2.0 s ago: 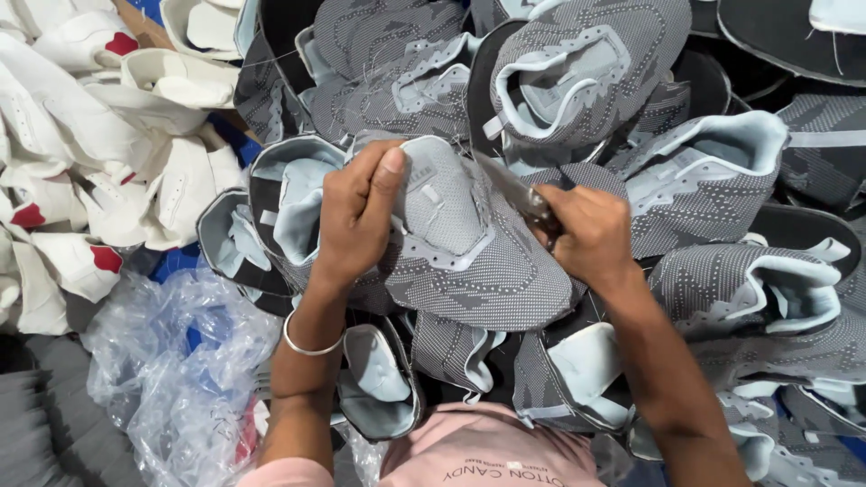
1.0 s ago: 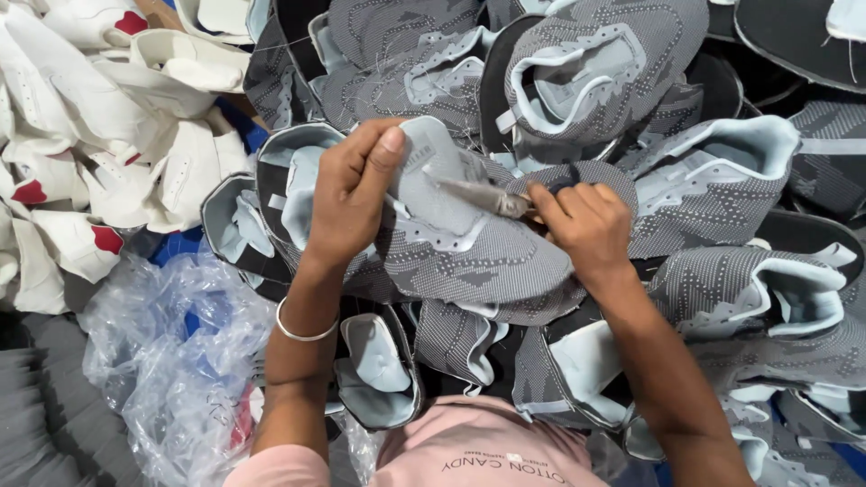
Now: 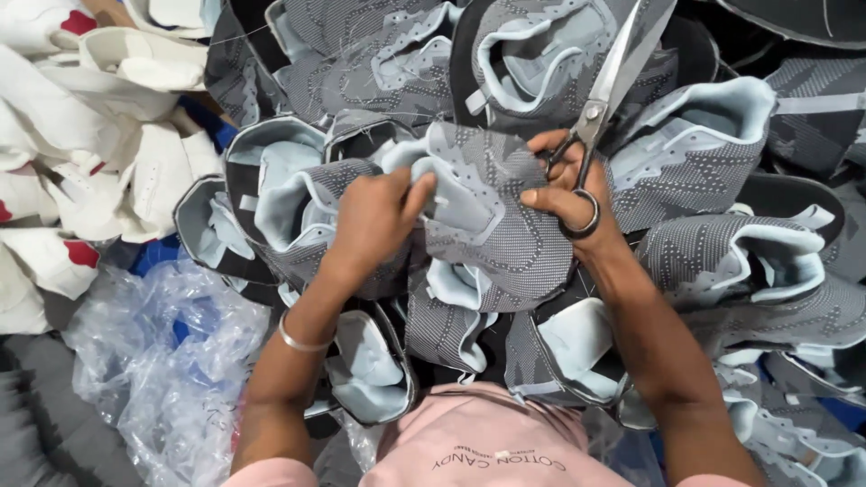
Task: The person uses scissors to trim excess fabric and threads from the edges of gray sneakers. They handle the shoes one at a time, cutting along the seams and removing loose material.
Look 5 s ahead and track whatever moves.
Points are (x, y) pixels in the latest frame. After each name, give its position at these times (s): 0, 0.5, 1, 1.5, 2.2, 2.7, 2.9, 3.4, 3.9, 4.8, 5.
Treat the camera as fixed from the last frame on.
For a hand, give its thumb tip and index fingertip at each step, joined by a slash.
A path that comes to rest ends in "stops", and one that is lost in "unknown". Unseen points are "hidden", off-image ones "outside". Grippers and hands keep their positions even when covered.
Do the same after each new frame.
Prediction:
large metal scissors: (593, 115) (617, 113) (604, 124) (592, 124) (587, 159) (600, 120) (621, 116) (676, 105) (609, 119) (619, 110) (588, 238)
gray knit sneaker upper: (480, 210) (501, 197) (449, 148) (460, 136) (351, 145) (420, 73) hidden hidden hidden hidden hidden
gray knit sneaker upper: (562, 54) (562, 54) (562, 54) (562, 54) (562, 54) (562, 54) (562, 54) (559, 52) (464, 178) (486, 166) (473, 168)
left hand: (432, 186)/(411, 198) (453, 249)/(436, 167) (379, 174)/(403, 189) (368, 161)/(385, 125) (346, 165)/(360, 139) (346, 54)/(332, 30) (755, 190)/outside (529, 136)/(505, 104) (432, 214)/(434, 165) (475, 163)/(469, 161) (483, 171)/(475, 165)
right hand: (528, 199)/(528, 149) (574, 178)/(559, 135) (565, 163)/(548, 137) (525, 188)/(542, 156) (525, 217)/(539, 155) (561, 171)/(547, 151) (589, 148)/(560, 142) (615, 137)/(607, 122) (554, 184)/(552, 141) (569, 173)/(590, 138) (612, 273)/(569, 273)

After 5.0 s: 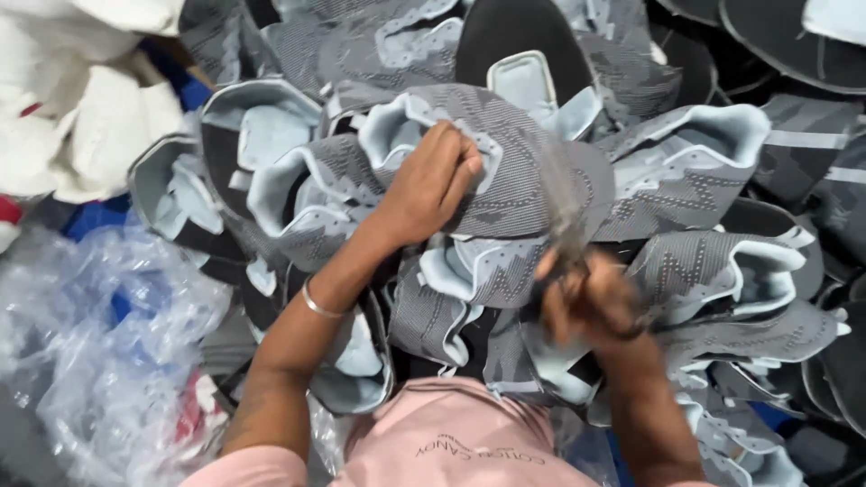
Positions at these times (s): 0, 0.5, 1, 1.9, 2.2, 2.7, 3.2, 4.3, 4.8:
large metal scissors: (570, 237) (522, 255) (531, 250) (527, 232) (528, 231) (550, 237) (584, 237) (599, 102) (615, 145)
gray knit sneaker upper: (467, 156) (455, 151) (467, 157) (467, 156) (469, 154) (479, 161) (476, 159) (484, 198) (479, 196)
left hand: (477, 160)/(468, 153) (478, 176)/(469, 167) (474, 169)/(483, 158) (494, 170)/(495, 154) (496, 173)/(486, 162) (498, 165)/(488, 161) (405, 98)/(401, 57) (440, 112)/(435, 84) (530, 354)/(502, 249)
right hand: (593, 273)/(546, 269) (564, 279)/(511, 293) (578, 274)/(514, 288) (560, 256)/(504, 264) (558, 258)/(506, 265) (595, 262)/(532, 272) (590, 276)/(558, 261) (548, 174)/(548, 123) (552, 182)/(557, 147)

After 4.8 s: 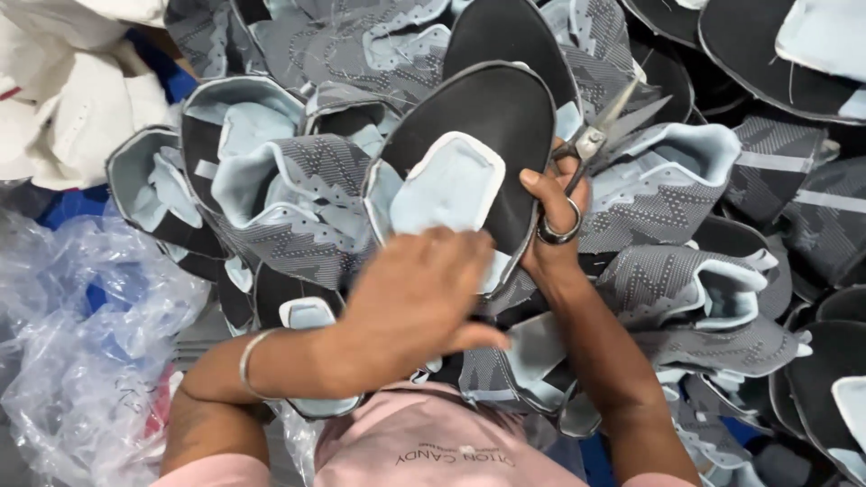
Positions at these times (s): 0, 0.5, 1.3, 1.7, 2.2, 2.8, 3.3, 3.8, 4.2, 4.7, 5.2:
large metal scissors: (590, 141) (580, 110) (483, 233) (490, 224) (489, 264) (479, 253) (565, 243) (524, 263) (532, 199) (526, 218) (534, 243)
gray knit sneaker upper: (460, 183) (413, 174) (416, 170) (420, 167) (412, 168) (394, 167) (439, 215) (445, 191) (493, 162) (503, 172) (504, 168)
left hand: (504, 336)/(481, 233) (402, 244)/(393, 221) (416, 175)/(420, 161) (414, 177)/(428, 161) (412, 145)/(413, 139) (451, 201)/(432, 144) (419, 146)/(431, 67) (368, 171)/(387, 86) (447, 139)/(467, 91) (484, 173)/(487, 166) (490, 166)/(494, 152)
right hand: (531, 174)/(536, 142) (527, 164)/(545, 130) (529, 237)/(475, 277) (535, 238)/(482, 257) (538, 274)/(474, 294) (493, 278)/(455, 284) (548, 316)/(520, 259) (508, 329)/(489, 279) (516, 238)/(504, 225) (506, 252)/(500, 235) (562, 273)/(533, 305)

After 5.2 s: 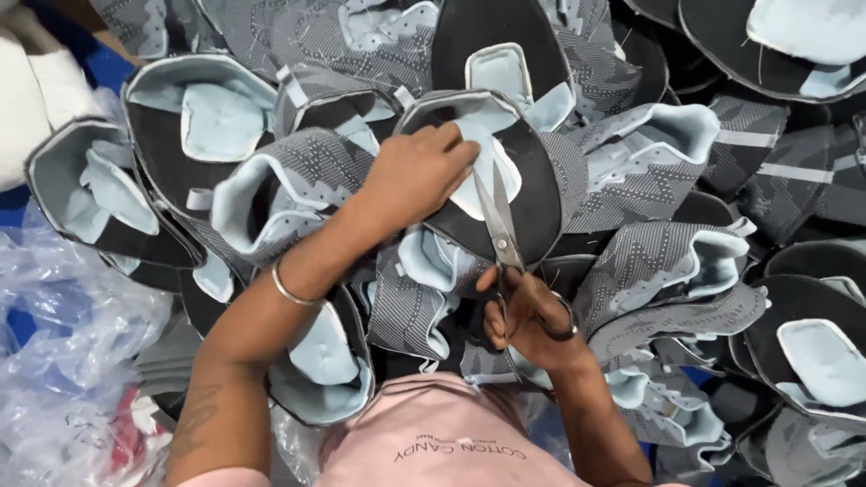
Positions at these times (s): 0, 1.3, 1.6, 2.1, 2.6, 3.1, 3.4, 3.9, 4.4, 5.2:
large metal scissors: (505, 245) (509, 196) (490, 237) (484, 221) (494, 227) (490, 216) (532, 227) (559, 266) (530, 247) (511, 259)
gray knit sneaker upper: (480, 173) (486, 176) (484, 165) (475, 156) (480, 168) (479, 164) (474, 162) (493, 220) (477, 209) (477, 211)
left hand: (460, 167)/(465, 153) (473, 152)/(463, 143) (469, 147)/(456, 140) (435, 126)/(426, 115) (452, 164)/(460, 149) (456, 150)/(446, 139) (442, 132)/(428, 123) (474, 180)/(494, 149) (481, 196)/(475, 175) (455, 193)/(462, 179)
right hand: (534, 275)/(506, 307) (482, 228)/(480, 221) (522, 264)/(477, 286) (502, 250)/(471, 269) (530, 243)/(477, 269) (520, 234)/(471, 257) (533, 266)/(510, 272) (538, 324)/(523, 303) (509, 288)/(500, 287) (551, 275)/(502, 304)

